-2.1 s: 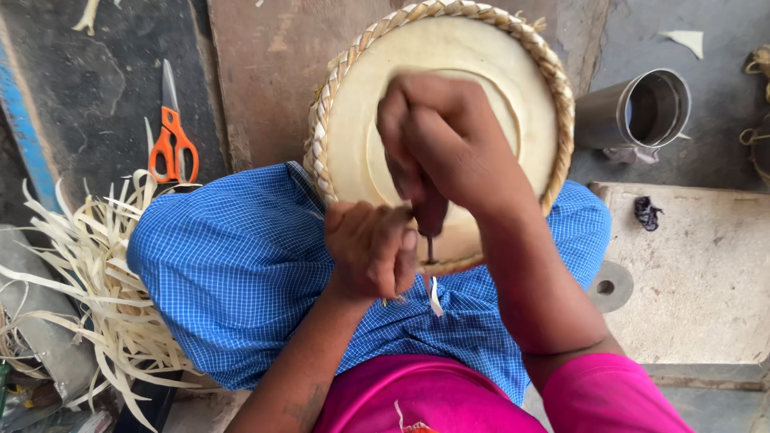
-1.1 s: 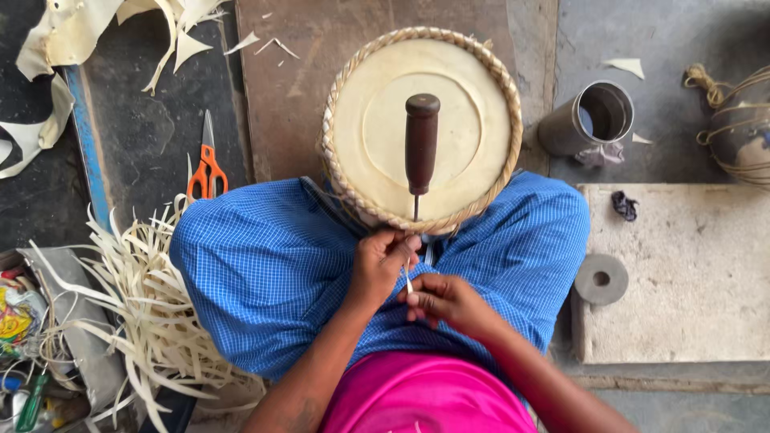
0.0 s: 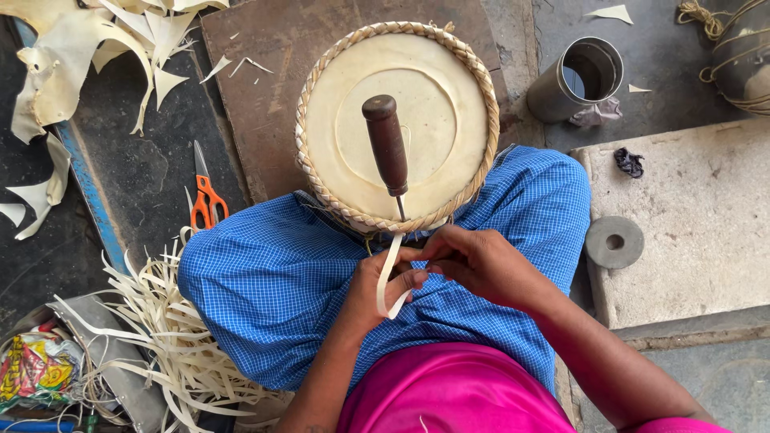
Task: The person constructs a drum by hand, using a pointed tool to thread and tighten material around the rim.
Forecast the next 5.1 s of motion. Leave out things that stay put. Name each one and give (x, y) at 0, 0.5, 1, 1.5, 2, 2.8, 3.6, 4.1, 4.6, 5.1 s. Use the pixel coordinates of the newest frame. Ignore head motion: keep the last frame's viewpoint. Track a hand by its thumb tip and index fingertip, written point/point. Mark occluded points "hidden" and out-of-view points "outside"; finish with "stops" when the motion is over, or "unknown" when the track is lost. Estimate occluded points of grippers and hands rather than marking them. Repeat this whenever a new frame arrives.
wooden-handled awl: (386, 150) (386, 150) (390, 156) (388, 166) (390, 165) (404, 154) (436, 250) (460, 321) stops
drum with braided rim: (397, 127) (397, 127) (397, 127) (397, 127) (397, 127) (402, 125) (413, 133) (420, 131) (410, 136) (407, 122)
pale hide lacing strip: (385, 289) (396, 273) (399, 274) (397, 276) (393, 272) (403, 264) (417, 199) (424, 182) (435, 187) (435, 187)
pale hide lacing strip: hidden hidden hidden hidden hidden hidden hidden (424, 247) (444, 251) (436, 244)
left hand: (427, 273)/(428, 258) (401, 246)/(403, 242) (402, 243)/(401, 238) (401, 241)/(400, 240) (410, 242)/(408, 241) (409, 230)/(392, 222) (409, 234)/(412, 220) (420, 237)/(413, 225) (419, 240)/(404, 229) (425, 240)/(408, 232)
right hand: (431, 270)/(430, 257) (414, 160)/(423, 116) (361, 123)/(348, 102) (360, 123)/(347, 110) (365, 118)/(353, 108) (383, 112)/(380, 88) (436, 349)/(410, 322) (430, 236)/(435, 224) (447, 250)/(423, 189) (421, 211)/(425, 203)

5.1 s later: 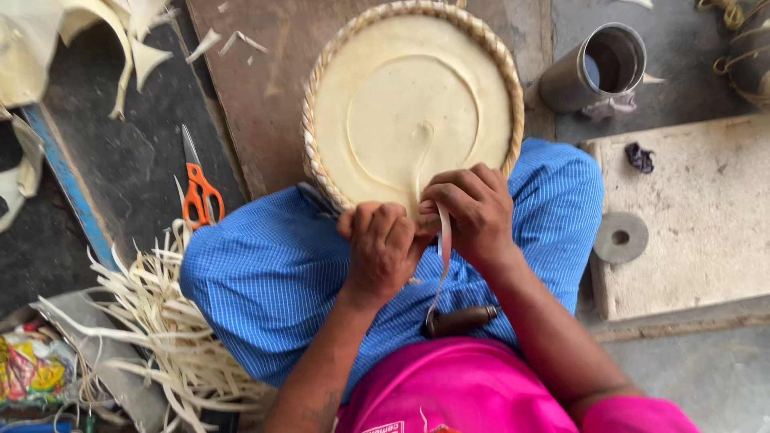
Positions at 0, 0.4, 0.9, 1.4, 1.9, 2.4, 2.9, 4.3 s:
wooden-handled awl: (463, 320) (463, 320) (479, 308) (539, 187) (480, 143) (539, 206) (552, 232) (564, 238)
drum with braided rim: (413, 114) (410, 129) (418, 133) (413, 126) (411, 119) (407, 115) (399, 110) (393, 104)
pale hide lacing strip: (445, 247) (406, 105) stops
left hand: (431, 240)/(414, 231) (445, 248)/(426, 229) (445, 248)/(430, 232) (445, 245)/(431, 235) (455, 247)/(438, 234) (446, 239)/(442, 227) (445, 231)/(441, 226) (447, 224)/(442, 217)
right hand: (428, 210)/(433, 203) (571, 160)/(563, 171) (490, 329)/(464, 293) (592, 191)/(621, 166) (497, 167)/(536, 134) (573, 251)/(536, 231) (592, 280)/(546, 247) (596, 295)/(549, 251)

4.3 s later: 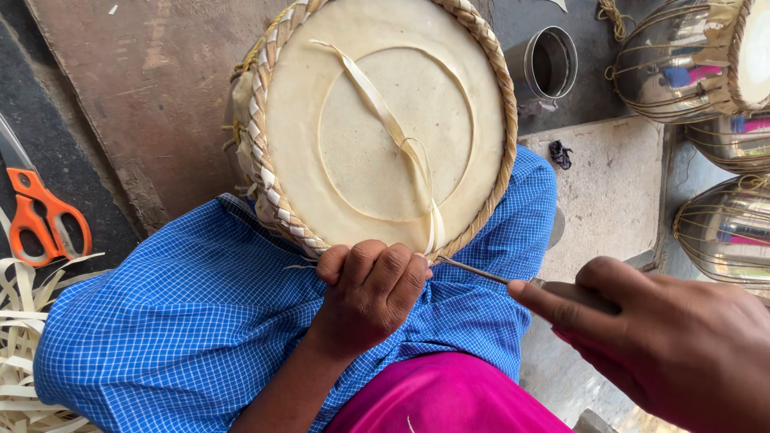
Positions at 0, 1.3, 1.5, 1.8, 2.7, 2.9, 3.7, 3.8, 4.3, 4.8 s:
wooden-handled awl: (559, 295) (490, 322) (477, 324) (457, 321) (452, 332) (452, 332) (455, 277) (446, 265) (442, 258) (434, 254)
drum with braided rim: (379, 126) (368, 123) (359, 116) (351, 109) (333, 91) (335, 89) (339, 36) (337, 28) (349, 19) (341, 11)
pale hide lacing strip: (433, 210) (433, 210) (433, 210) (433, 210) (426, 263) (433, 265) (409, 154) (400, 145) (399, 132) (387, 125)
left hand: (426, 269)/(422, 262) (423, 271)/(418, 262) (422, 265)/(417, 256) (422, 260)/(414, 258) (428, 267)/(446, 258) (436, 270)/(439, 262) (444, 197)/(422, 198) (440, 190)/(418, 193) (426, 183)/(410, 191) (425, 181)/(404, 190)
right hand: (576, 342)/(524, 292) (483, 347)/(477, 297) (472, 342)/(460, 292) (455, 335)/(443, 285) (446, 272)/(427, 278) (451, 300)/(431, 290) (439, 305)/(453, 237) (431, 298)/(439, 233) (426, 284)/(426, 228) (420, 283)/(415, 228)

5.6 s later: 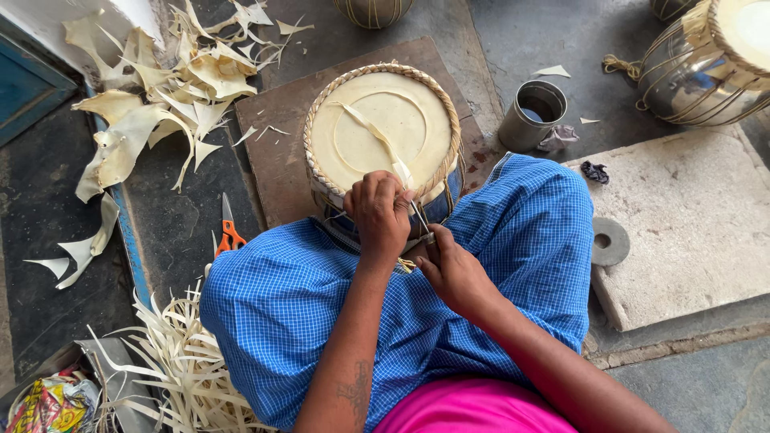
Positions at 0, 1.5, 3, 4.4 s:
wooden-handled awl: (430, 242) (425, 242) (554, 363) (437, 309)
drum with braided rim: (383, 147) (368, 133) (350, 126) (350, 126)
pale hide lacing strip: (402, 178) (390, 175) (368, 167) (368, 167)
left hand: (412, 187)/(401, 188) (397, 187)/(391, 181) (411, 329)/(409, 327) (419, 319)/(432, 323)
right hand: (417, 259)/(430, 225) (408, 245)/(407, 231) (532, 379)/(540, 379) (429, 315)/(420, 315)

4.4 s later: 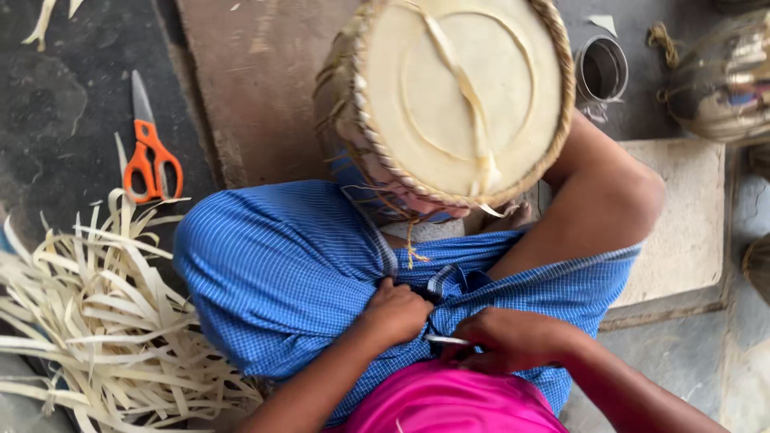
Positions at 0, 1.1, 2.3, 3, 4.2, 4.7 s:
wooden-handled awl: (463, 344) (445, 360) hidden hidden hidden (614, 207)
drum with braided rim: (455, 102) (458, 112) (466, 117) (468, 122) (461, 133) (422, 126)
pale hide lacing strip: (485, 192) (485, 192) (466, 255) (511, 263) (473, 284) (473, 284)
left hand: (415, 315)/(424, 317) (435, 240)/(433, 225) (450, 257)/(439, 251) (435, 273)/(436, 254) (446, 263)/(439, 251) (453, 224)/(428, 217)
right hand: (463, 367)/(446, 355) (460, 379)/(442, 344) (459, 295)/(457, 321) (463, 302)/(455, 292) (467, 295)/(459, 275) (727, 155)/(672, 170)

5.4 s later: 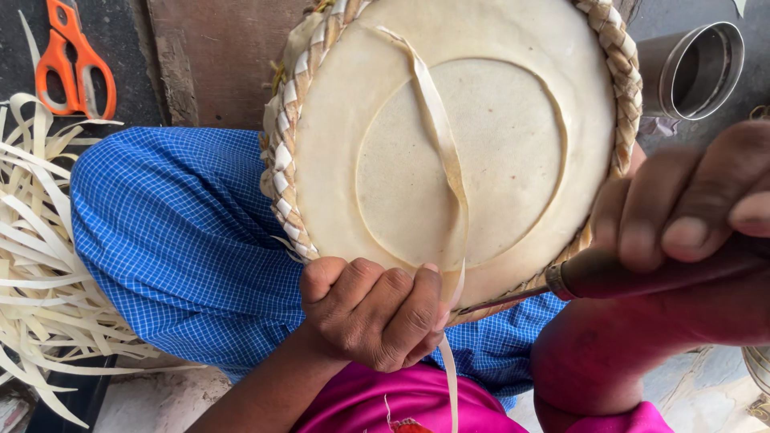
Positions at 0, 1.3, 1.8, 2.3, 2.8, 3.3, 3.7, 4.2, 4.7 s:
wooden-handled awl: (614, 274) (632, 307) (636, 325) (636, 340) (628, 367) (589, 380) (548, 389) (508, 358) (464, 373)
drum with braided rim: (452, 150) (468, 152) (473, 150) (466, 145) (455, 132) (443, 126) (439, 126) (442, 123) (448, 131)
left hand: (433, 303)/(431, 268) (420, 325)/(409, 334) (428, 330)/(413, 335) (435, 325)/(414, 330) (433, 303)/(423, 313) (435, 300)/(422, 304) (432, 296)/(423, 298) (445, 308)/(424, 294) (446, 315)/(425, 302)
right hand: (752, 270)/(706, 259) (677, 338)/(591, 309) (652, 358)/(594, 323) (648, 400)/(585, 339) (652, 431)/(595, 362) (589, 406)/(569, 337) (542, 415)/(539, 354) (485, 382)/(504, 337) (466, 389)/(462, 326)

